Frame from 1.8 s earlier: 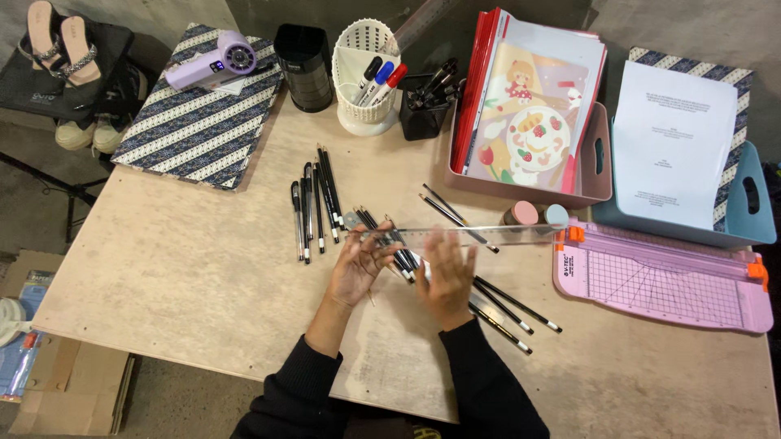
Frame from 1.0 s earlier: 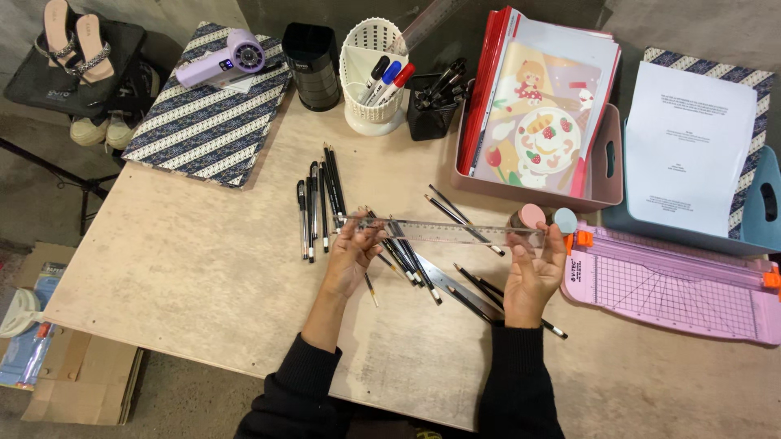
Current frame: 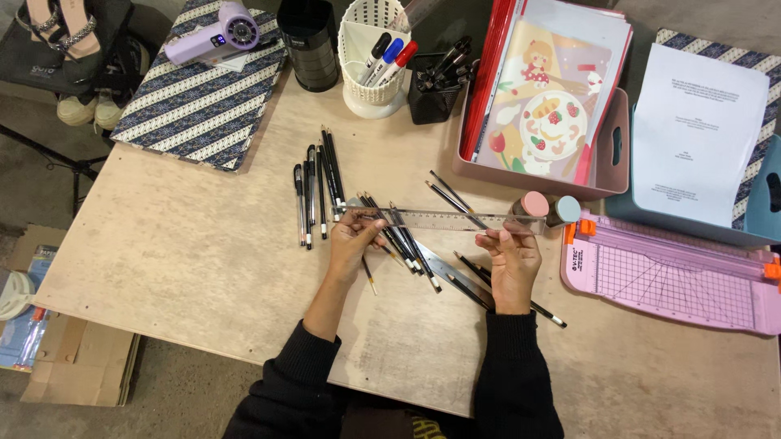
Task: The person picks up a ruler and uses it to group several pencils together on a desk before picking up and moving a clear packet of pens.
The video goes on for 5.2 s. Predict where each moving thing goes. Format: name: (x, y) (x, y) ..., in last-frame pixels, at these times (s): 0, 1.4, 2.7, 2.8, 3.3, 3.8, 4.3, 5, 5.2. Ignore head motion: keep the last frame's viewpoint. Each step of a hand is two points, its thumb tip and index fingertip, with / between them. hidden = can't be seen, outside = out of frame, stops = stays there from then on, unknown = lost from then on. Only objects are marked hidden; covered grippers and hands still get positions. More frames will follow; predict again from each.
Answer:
clear plastic ruler: (442, 221) (426, 275) (445, 230) (461, 229) (433, 235) (429, 225) (432, 233) stops
left hand: (380, 224)/(376, 215) (415, 273)/(431, 261) (408, 240)/(416, 211) (390, 227)/(395, 197) (437, 267)/(452, 241) (416, 256)/(429, 228) (420, 256)/(433, 229) (414, 251)/(416, 218) (415, 254)/(429, 227)
right hand: (505, 234)/(506, 227) (471, 255)/(445, 236) (491, 243)/(477, 233) (511, 242)/(497, 232) (475, 242)/(463, 232) (470, 248)/(461, 232) (466, 245)/(456, 234) (463, 245)/(455, 233) (458, 244)/(450, 232)

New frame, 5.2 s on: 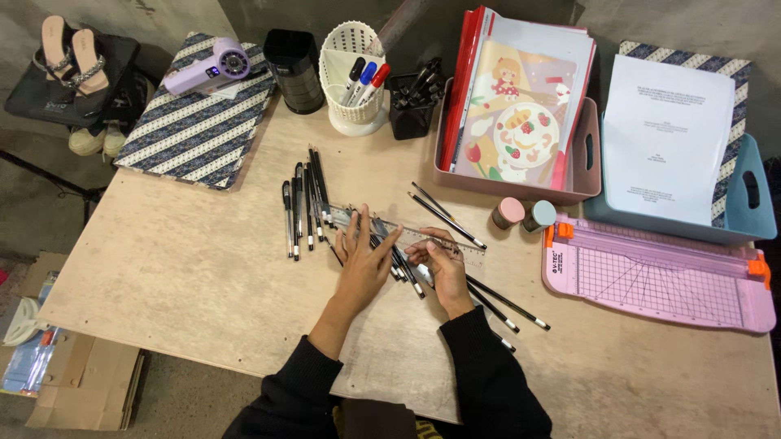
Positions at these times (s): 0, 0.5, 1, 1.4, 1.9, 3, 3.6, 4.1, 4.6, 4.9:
clear plastic ruler: (403, 235) (399, 232) (408, 226) (409, 223) (417, 220) (421, 223) (428, 220) (424, 227) (459, 217) (436, 226)
left hand: (390, 253)/(401, 227) (388, 254)/(399, 229) (392, 248)/(399, 224) (387, 244)/(393, 220) (372, 235)/(372, 211) (355, 227)/(340, 200) (357, 228)/(312, 212) (411, 272)/(422, 245) (371, 234)/(352, 202) (406, 267)/(413, 238)
right hand: (429, 242)/(422, 232) (434, 241)/(425, 229) (448, 239)/(437, 226) (452, 238)/(440, 225) (465, 235)/(449, 223) (468, 236)/(454, 225) (475, 237)/(465, 224) (474, 239)/(462, 227) (506, 238)/(495, 224) (480, 236)/(470, 224)

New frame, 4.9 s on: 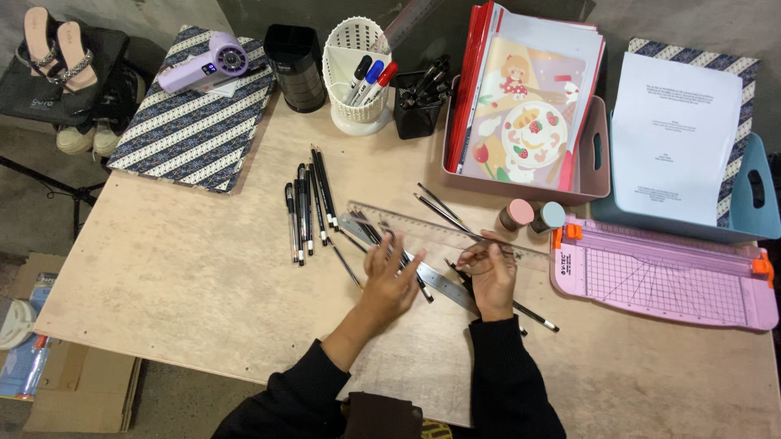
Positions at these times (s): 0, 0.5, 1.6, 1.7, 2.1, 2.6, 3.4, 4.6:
clear plastic ruler: (447, 235) (441, 232) (436, 222) (442, 225) (453, 237) (446, 229) (458, 225) (457, 246)
left hand: (417, 277)/(424, 249) (372, 243)/(382, 216) (365, 238)/(350, 220) (366, 238)/(352, 221) (379, 249)/(365, 229) (369, 246)/(355, 227) (354, 237)/(354, 224) (364, 240)/(368, 224)
right hand: (494, 245)/(482, 233) (491, 245)/(476, 232) (516, 249)/(524, 232) (511, 255)/(540, 240) (389, 283)/(401, 244) (469, 244)/(499, 215) (407, 268)/(425, 238) (461, 255)/(446, 232)

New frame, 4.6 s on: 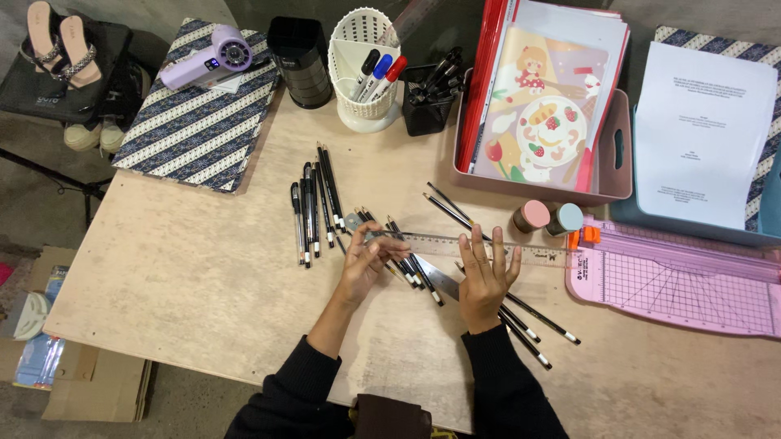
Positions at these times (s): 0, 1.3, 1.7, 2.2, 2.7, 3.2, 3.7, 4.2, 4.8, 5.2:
clear plastic ruler: (473, 250) (416, 241) (417, 240) (410, 240) (404, 241) (413, 247) (404, 243) (407, 248) (419, 251) (452, 251)
left hand: (377, 244)/(381, 227) (399, 256)/(396, 237) (396, 253)/(394, 235) (397, 251)/(395, 231) (395, 253)/(394, 234) (397, 255)/(396, 234) (391, 253)/(388, 233) (398, 258)/(400, 237) (401, 254)/(404, 237) (371, 227)/(387, 222)
right hand: (478, 259)/(462, 236) (431, 272)/(441, 250) (471, 254)/(482, 224) (446, 265)/(478, 245) (476, 249)/(495, 220) (410, 279)/(413, 252) (498, 249)/(516, 220) (423, 272)/(426, 248) (442, 272)/(475, 228) (490, 256)/(470, 247)

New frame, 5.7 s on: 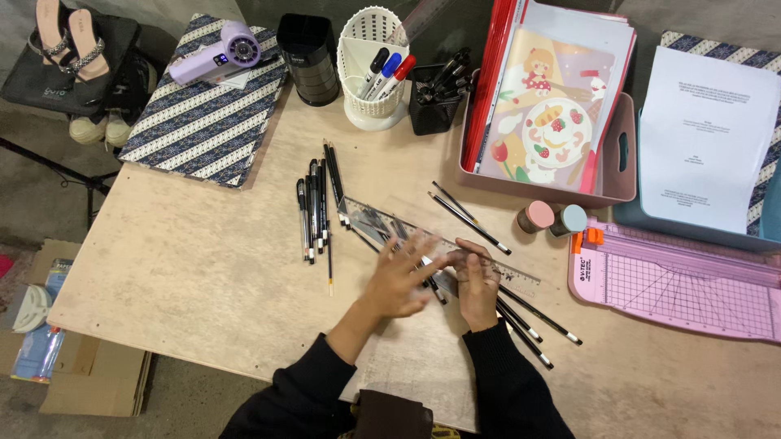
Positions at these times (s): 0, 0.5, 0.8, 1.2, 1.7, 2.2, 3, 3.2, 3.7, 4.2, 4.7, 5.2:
clear plastic ruler: (439, 246) (455, 244) (448, 240) (441, 237) (449, 237) (446, 244) (448, 244) (450, 252) (457, 241) (432, 254) (423, 238) (424, 238)
left hand: (433, 291)/(440, 249) (390, 237)/(378, 204) (401, 253)/(384, 217) (426, 266)/(426, 230) (370, 241)/(343, 208) (400, 237)/(392, 205) (408, 250)/(408, 217) (394, 239)/(392, 213) (385, 240)/(323, 204) (398, 255)/(403, 230) (386, 242)/(389, 219) (386, 247)/(391, 224)
right hand: (472, 256)/(460, 242) (494, 255)/(469, 240) (485, 252)/(466, 238) (486, 253)/(462, 240) (465, 256)/(465, 249) (462, 261)/(464, 248) (460, 259)/(457, 246) (452, 267)/(456, 264) (502, 248)/(486, 256) (471, 267)/(460, 241) (407, 285)/(413, 257) (480, 248)/(518, 223)

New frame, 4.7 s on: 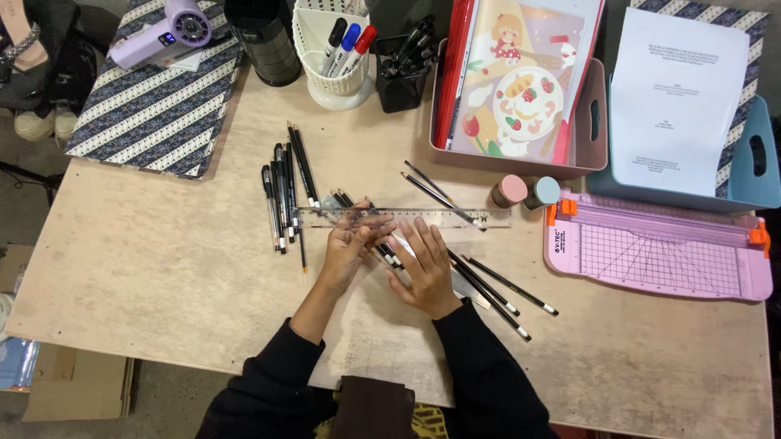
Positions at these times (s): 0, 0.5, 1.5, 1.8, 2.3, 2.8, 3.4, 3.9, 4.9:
left hand: (365, 225)/(369, 202) (366, 230)/(371, 207) (360, 224)/(365, 203) (360, 225)/(363, 205) (357, 224)/(360, 204) (354, 225)/(357, 203) (356, 227)/(360, 206) (354, 221)/(362, 205) (356, 226)/(353, 213)
right hand: (390, 268)/(393, 239) (462, 226)/(500, 198) (383, 268)/(399, 223) (437, 237)/(463, 196) (371, 276)/(390, 226) (461, 231)/(501, 199) (430, 236)/(456, 202) (470, 230)/(484, 216) (399, 249)/(405, 218)

